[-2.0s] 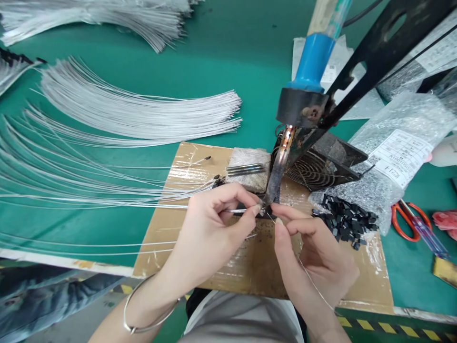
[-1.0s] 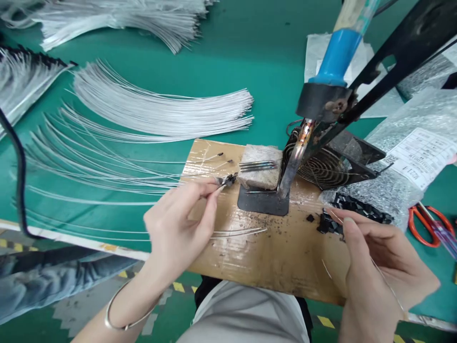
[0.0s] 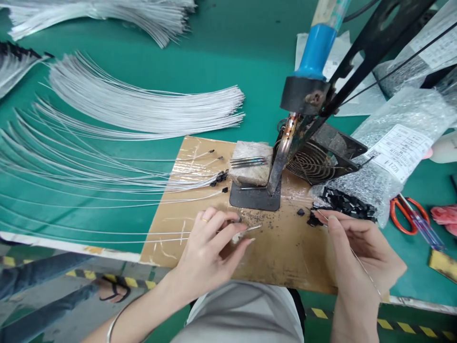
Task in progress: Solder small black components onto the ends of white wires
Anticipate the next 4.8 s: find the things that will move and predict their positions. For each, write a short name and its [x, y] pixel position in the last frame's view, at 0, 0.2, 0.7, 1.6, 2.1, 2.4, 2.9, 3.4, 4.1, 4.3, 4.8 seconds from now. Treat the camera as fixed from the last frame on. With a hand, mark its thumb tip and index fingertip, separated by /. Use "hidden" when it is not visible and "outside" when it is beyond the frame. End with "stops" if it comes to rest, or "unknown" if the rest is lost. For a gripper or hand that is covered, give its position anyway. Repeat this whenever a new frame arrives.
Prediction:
thin silver solder wire: [358, 261] [357, 261] [340, 261] [348, 268] [343, 262] [339, 264] [329, 255] [312, 257] stops
white wire pair: [132, 238] [131, 239] [137, 240] [134, 213] [139, 212] [140, 210] [145, 208] [149, 208] [155, 207] stops
small black component: hidden [313, 221] [312, 222] [309, 227] [306, 225] [300, 222] [292, 221] [273, 224] stops
left hand: [243, 231]/[249, 229] [244, 227]/[252, 226] [243, 231]/[255, 235] [247, 227]/[249, 239] [251, 226]/[253, 238] [252, 224]/[254, 236] [254, 221]/[256, 231] [254, 222]/[256, 231] [261, 223]/[263, 234] [260, 224]/[263, 236] [263, 221]/[264, 233]
right hand: [329, 217]/[332, 227] [328, 218]/[331, 228] [316, 211]/[313, 212] [315, 220]/[311, 221] [308, 221]/[307, 220] [304, 219]/[302, 219] [296, 218]/[293, 218] [278, 220]/[273, 221] [273, 221]/[266, 220] stops

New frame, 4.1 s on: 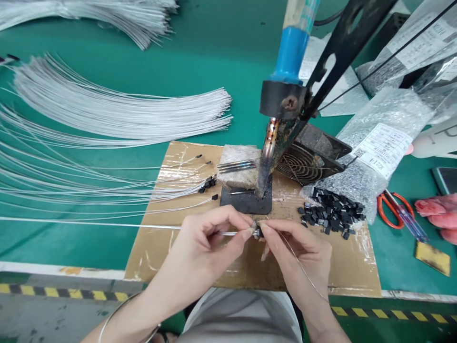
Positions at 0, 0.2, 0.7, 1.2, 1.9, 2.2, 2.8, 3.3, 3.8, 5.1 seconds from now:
thin silver solder wire: [300, 264] [300, 264] [301, 263] [299, 262] [298, 262] [296, 264] [290, 235] [295, 261] [295, 256] [299, 251]
white wire pair: [129, 225] [127, 223] [128, 224] [130, 226] [133, 225] [131, 225] [134, 222] [134, 217] [135, 212] [131, 208]
small black component: [260, 232] [260, 232] [261, 231] [259, 230] [259, 230] [259, 229] [260, 218] [259, 212] [259, 207] [259, 202]
left hand: [251, 230]/[253, 241] [250, 230]/[253, 243] [253, 228]/[254, 240] [252, 228]/[253, 240] [252, 230]/[254, 239] [252, 227]/[254, 235] [251, 218]/[252, 224] [250, 212]/[251, 220] [249, 208]/[252, 217] [248, 199]/[250, 208]
right hand: [263, 227]/[256, 227] [264, 227]/[256, 227] [265, 227]/[259, 226] [263, 227]/[260, 226] [263, 228]/[259, 226] [267, 226]/[262, 223] [294, 231]/[288, 244] [274, 228]/[280, 239] [272, 224]/[278, 235] [275, 217]/[280, 230]

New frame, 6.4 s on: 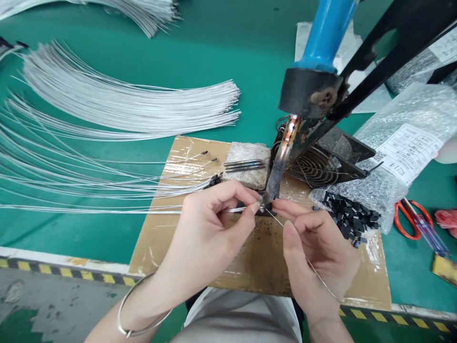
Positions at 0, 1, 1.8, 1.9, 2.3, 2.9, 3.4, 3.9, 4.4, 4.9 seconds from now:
white wire pair: [130, 210] [126, 211] [123, 213] [123, 213] [123, 214] [122, 214] [120, 213] stops

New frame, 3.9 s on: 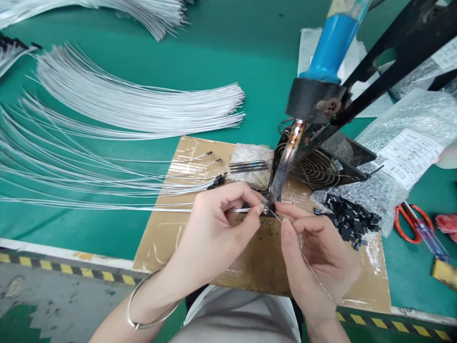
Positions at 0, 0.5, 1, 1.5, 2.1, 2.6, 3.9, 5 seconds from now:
thin silver solder wire: [309, 268] [309, 268] [308, 268] [308, 271] [308, 271] [307, 273] [372, 280] [356, 303]
white wire pair: [132, 208] [133, 207] [131, 208] [129, 209] [128, 209] [127, 210] [66, 232] hidden
small black component: [271, 209] [272, 208] [271, 208] [271, 209] [271, 209] [271, 210] [213, 185] hidden
bunch of white wires with black ends: [109, 178] [109, 178] [109, 178] [109, 178] [109, 178] [109, 178] [109, 178] [121, 210]
left hand: [260, 209]/[262, 218] [261, 208]/[263, 218] [260, 209]/[263, 218] [259, 209]/[263, 219] [260, 209]/[264, 218] [259, 209]/[263, 219] [205, 211]/[213, 212] [212, 239]/[223, 237]
right hand: [281, 223]/[286, 235] [279, 222]/[283, 233] [282, 221]/[284, 233] [281, 222]/[282, 234] [281, 222]/[282, 232] [279, 224]/[281, 233] [342, 231]/[350, 244] [337, 257]/[322, 245]

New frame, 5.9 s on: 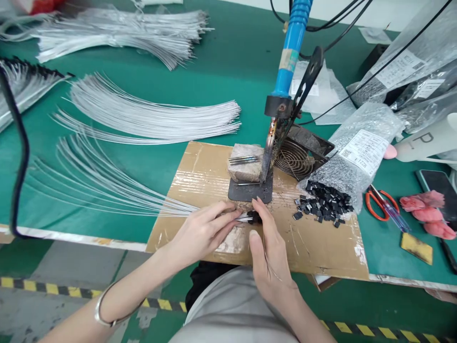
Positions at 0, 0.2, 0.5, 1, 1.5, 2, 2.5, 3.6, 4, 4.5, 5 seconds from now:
thin silver solder wire: [267, 260] [281, 261] [303, 263] [335, 266] [365, 269] [334, 263] [297, 255] [279, 243] [281, 237] [308, 235] [278, 226]
bunch of white wires with black ends: [143, 197] [142, 196] [154, 204] [140, 197] stops
white wire pair: hidden hidden hidden hidden [121, 137] [103, 124] [129, 159] [155, 179] [167, 185] [161, 185] [145, 183]
left hand: [233, 219]/[242, 213] [236, 220]/[244, 214] [236, 222]/[242, 210] [188, 138]/[191, 138] [207, 127]/[203, 129] [195, 115]/[190, 127] [199, 201]/[189, 213] [243, 221]/[247, 232] [251, 219]/[248, 229] [243, 212]/[249, 219] [245, 206]/[247, 216]
right hand: [247, 233]/[251, 202] [271, 229]/[268, 203] [296, 224]/[289, 210] [345, 233]/[328, 213] [368, 235]/[338, 223] [355, 228]/[333, 218] [269, 233]/[261, 231] [252, 220]/[252, 235] [260, 214]/[257, 229] [320, 220]/[285, 229] [266, 216]/[232, 246]

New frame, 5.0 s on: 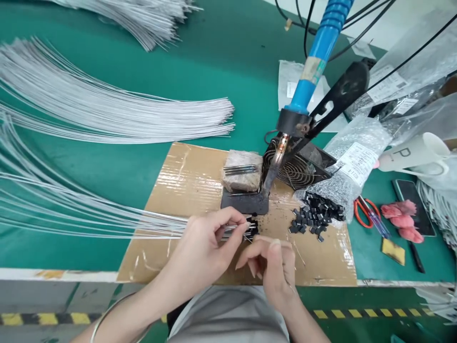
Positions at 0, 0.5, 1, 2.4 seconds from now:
thin silver solder wire: [283, 250] [292, 244] [279, 251] [292, 248]
white wire pair: [114, 206] [123, 208] [134, 207] [134, 206]
right hand: [270, 240]/[230, 273] [275, 223]/[263, 243] [256, 226]/[256, 246] [256, 224]/[253, 227]

